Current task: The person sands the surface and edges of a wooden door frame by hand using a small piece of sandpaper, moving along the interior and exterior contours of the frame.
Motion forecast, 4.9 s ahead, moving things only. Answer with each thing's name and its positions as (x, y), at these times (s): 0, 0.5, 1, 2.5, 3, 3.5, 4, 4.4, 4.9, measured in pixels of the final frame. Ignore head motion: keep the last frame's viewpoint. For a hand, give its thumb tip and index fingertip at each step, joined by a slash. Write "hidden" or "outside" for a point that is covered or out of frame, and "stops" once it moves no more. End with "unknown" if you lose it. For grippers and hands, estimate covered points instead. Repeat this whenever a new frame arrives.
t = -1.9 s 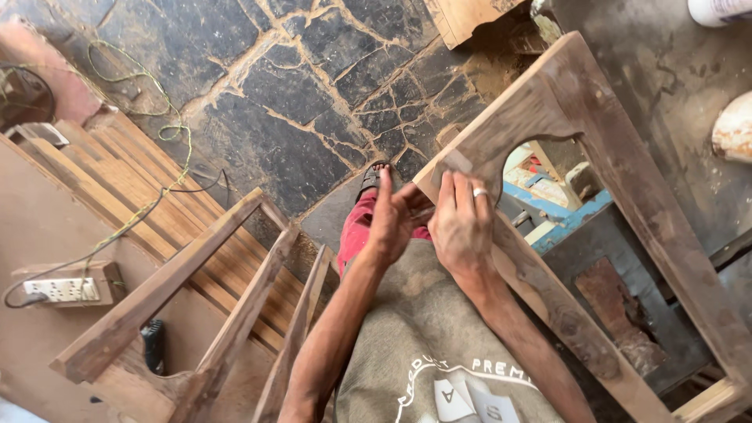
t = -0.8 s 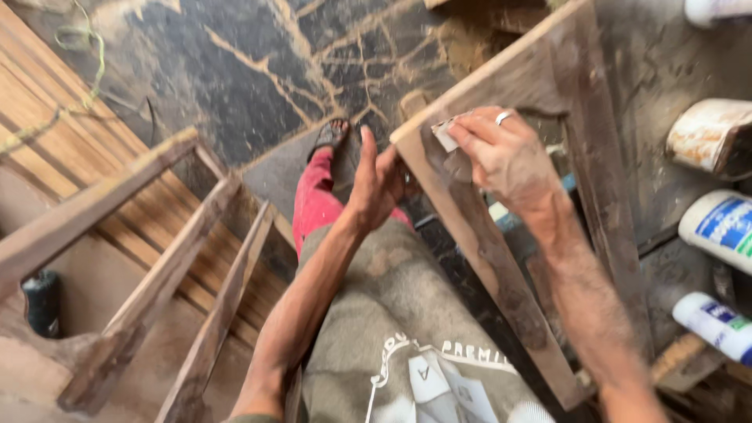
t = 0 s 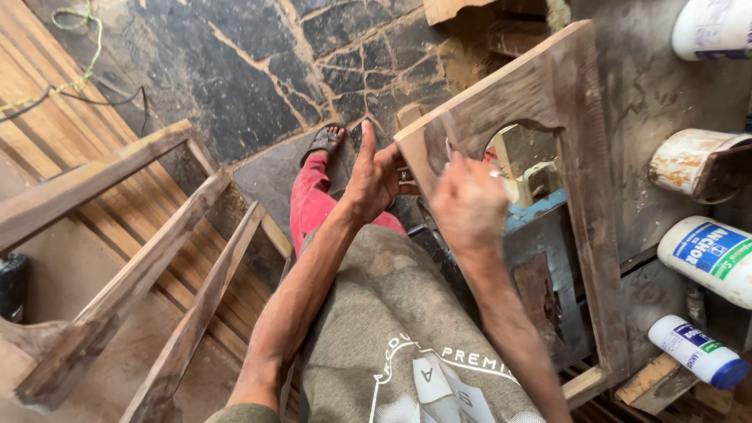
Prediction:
long wooden door frame with arched cutout: (535, 217) (537, 210) (526, 226) (558, 246) stops
small flat sandpaper-like scraper: (450, 150) (445, 179) (419, 214) (674, 15) (626, 2) outside outside (606, 20) (646, 58)
left hand: (360, 125)/(427, 138) (362, 114)/(432, 124) (334, 124)/(413, 127) outside outside outside outside outside outside
right hand: (449, 173)/(451, 162) (448, 185)/(446, 175) (443, 225)/(426, 210) (659, 36)/(665, 25) (615, 26)/(624, 10) (569, 5)/outside (558, 28)/outside (589, 45)/(590, 34) (651, 46)/(658, 50)

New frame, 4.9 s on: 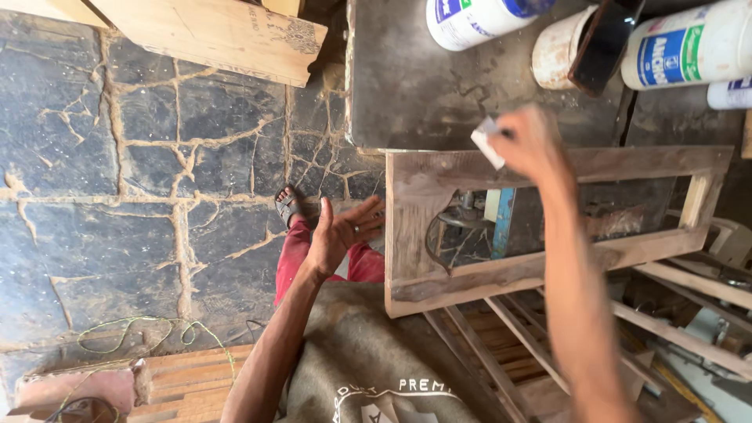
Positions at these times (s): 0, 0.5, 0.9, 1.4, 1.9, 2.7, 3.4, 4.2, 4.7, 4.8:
long wooden door frame with arched cutout: (558, 221) (558, 221) (558, 221) (558, 221) (558, 221) (580, 181) (671, 183) (622, 101) (607, 103) (606, 102)
small flat sandpaper-like scraper: (489, 141) (479, 172) (523, 335) (582, 328) (567, 311) (678, 246) outside (588, 127) (580, 132) (578, 133)
left hand: (322, 199)/(376, 197) (280, 202)/(312, 189) (392, 253)/(378, 227) (553, 332)/(576, 293) (534, 287)/(563, 250) (521, 263)/(558, 218) (641, 262)/(657, 196) (696, 110)/(693, 84) (689, 105)/(688, 88) (685, 106)/(682, 89)
right hand: (484, 136)/(490, 128) (497, 173)/(485, 170) (534, 337)/(528, 330) (593, 330)/(589, 322) (576, 314)/(575, 307) (687, 251)/(688, 245) outside (590, 128)/(600, 114) (590, 130)/(594, 119) (588, 126)/(591, 116)

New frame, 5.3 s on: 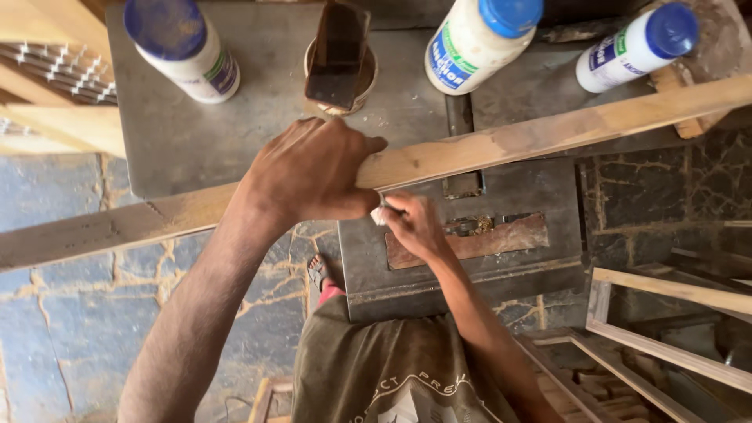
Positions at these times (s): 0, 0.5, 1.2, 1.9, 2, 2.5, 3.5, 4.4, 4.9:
long wooden door frame with arched cutout: (388, 170) (383, 152) (390, 157) (403, 179) (405, 174) (409, 185) (396, 163) (373, 135) (376, 111)
small flat sandpaper-like scraper: (381, 213) (417, 258) (548, 136) (499, 114) (476, 126) (440, 147) (508, 225) (617, 214) (600, 190)
left hand: (358, 191)/(379, 154) (362, 188)/(379, 150) (385, 184)/(323, 169) (364, 164)/(304, 152) (360, 163)/(301, 147) (360, 164)/(302, 145) (354, 148)/(292, 144) (425, 183)/(396, 139) (458, 225)/(433, 220)
right hand: (384, 209)/(385, 212) (423, 259)/(416, 256) (547, 167)/(550, 132) (522, 143)/(510, 115) (504, 153)/(488, 123) (453, 160)/(450, 143) (520, 241)/(526, 226) (637, 217)/(630, 207) (619, 183)/(607, 179)

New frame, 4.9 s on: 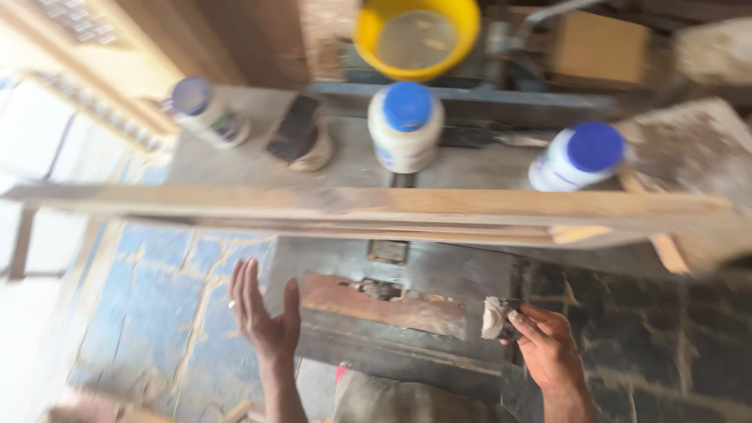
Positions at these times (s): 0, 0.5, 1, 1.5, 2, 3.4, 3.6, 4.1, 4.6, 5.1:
long wooden door frame with arched cutout: (370, 214) (370, 214) (370, 214) (370, 214) (370, 214) (370, 214) (370, 214) (354, 164) (332, 170) (329, 167)
small flat sandpaper-like scraper: (498, 318) (437, 274) (258, 315) (220, 321) (224, 355) (135, 353) (183, 388) (212, 252) (221, 203) (198, 213)
left hand: (289, 280)/(253, 263) (237, 282)/(204, 269) (89, 266)/(86, 252) (85, 300)/(97, 287) (75, 296)/(85, 278) outside outside (116, 204)/(121, 168) (137, 205)/(139, 173) (125, 206)/(130, 171)
right hand: (519, 319)/(509, 309) (395, 269)/(386, 264) (269, 278)/(261, 271) (231, 322)/(224, 313) (232, 357)/(231, 340) (136, 363)/(147, 349) (180, 402)/(195, 386) (211, 264)/(211, 264) (211, 204)/(204, 208) (207, 221)/(197, 213)

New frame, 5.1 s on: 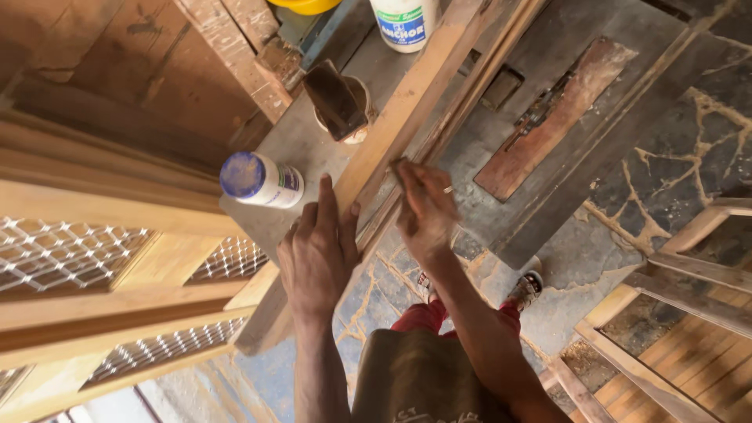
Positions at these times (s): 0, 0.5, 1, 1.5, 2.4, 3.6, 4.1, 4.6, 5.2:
long wooden door frame with arched cutout: (388, 153) (418, 115) (456, 97) (488, 70) (518, 46) (725, 66) (565, 112) (556, 128) (578, 141)
small flat sandpaper-like scraper: (397, 172) (549, 181) (721, 114) outside (630, 10) hidden outside outside outside
left hand: (350, 208)/(322, 179) (358, 200)/(318, 191) (380, 153)/(351, 171) outside outside (750, 41)/outside (649, 31)/outside (586, 78)/(554, 45) (662, 84)/(610, 54)
right hand: (406, 177)/(401, 162) (564, 191)/(558, 190) (736, 118)/(722, 122) outside (643, 5)/(627, 9) outside outside outside outside

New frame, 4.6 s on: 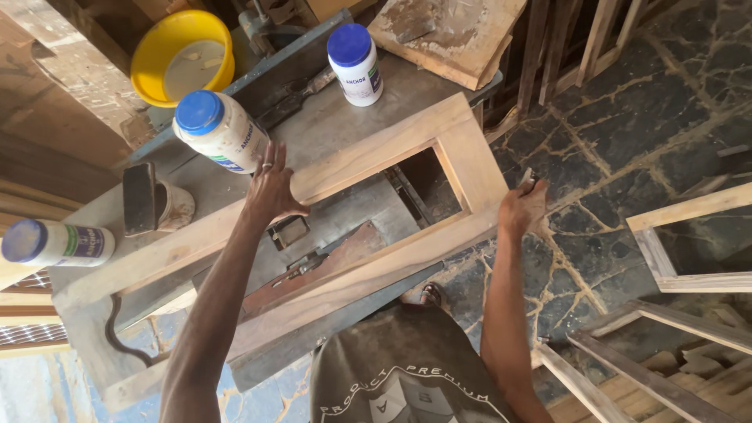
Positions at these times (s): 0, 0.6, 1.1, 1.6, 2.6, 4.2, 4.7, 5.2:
long wooden door frame with arched cutout: (288, 247) (398, 225) stops
small flat sandpaper-like scraper: (528, 182) (506, 188) (477, 132) (428, 135) (441, 129) (423, 124) (399, 142) (391, 161)
left hand: (305, 215)/(288, 181) (370, 228)/(334, 195) (364, 179)/(325, 190) (355, 165)/(329, 169) (369, 170)/(350, 186) (357, 176)/(369, 197) unknown
right hand: (528, 183)/(530, 189) (515, 185)/(512, 181) (482, 131)/(478, 131) (445, 151)/(449, 152) (448, 124)/(438, 125) (426, 118)/(423, 122) (402, 127)/(394, 134) (402, 143)/(396, 160)

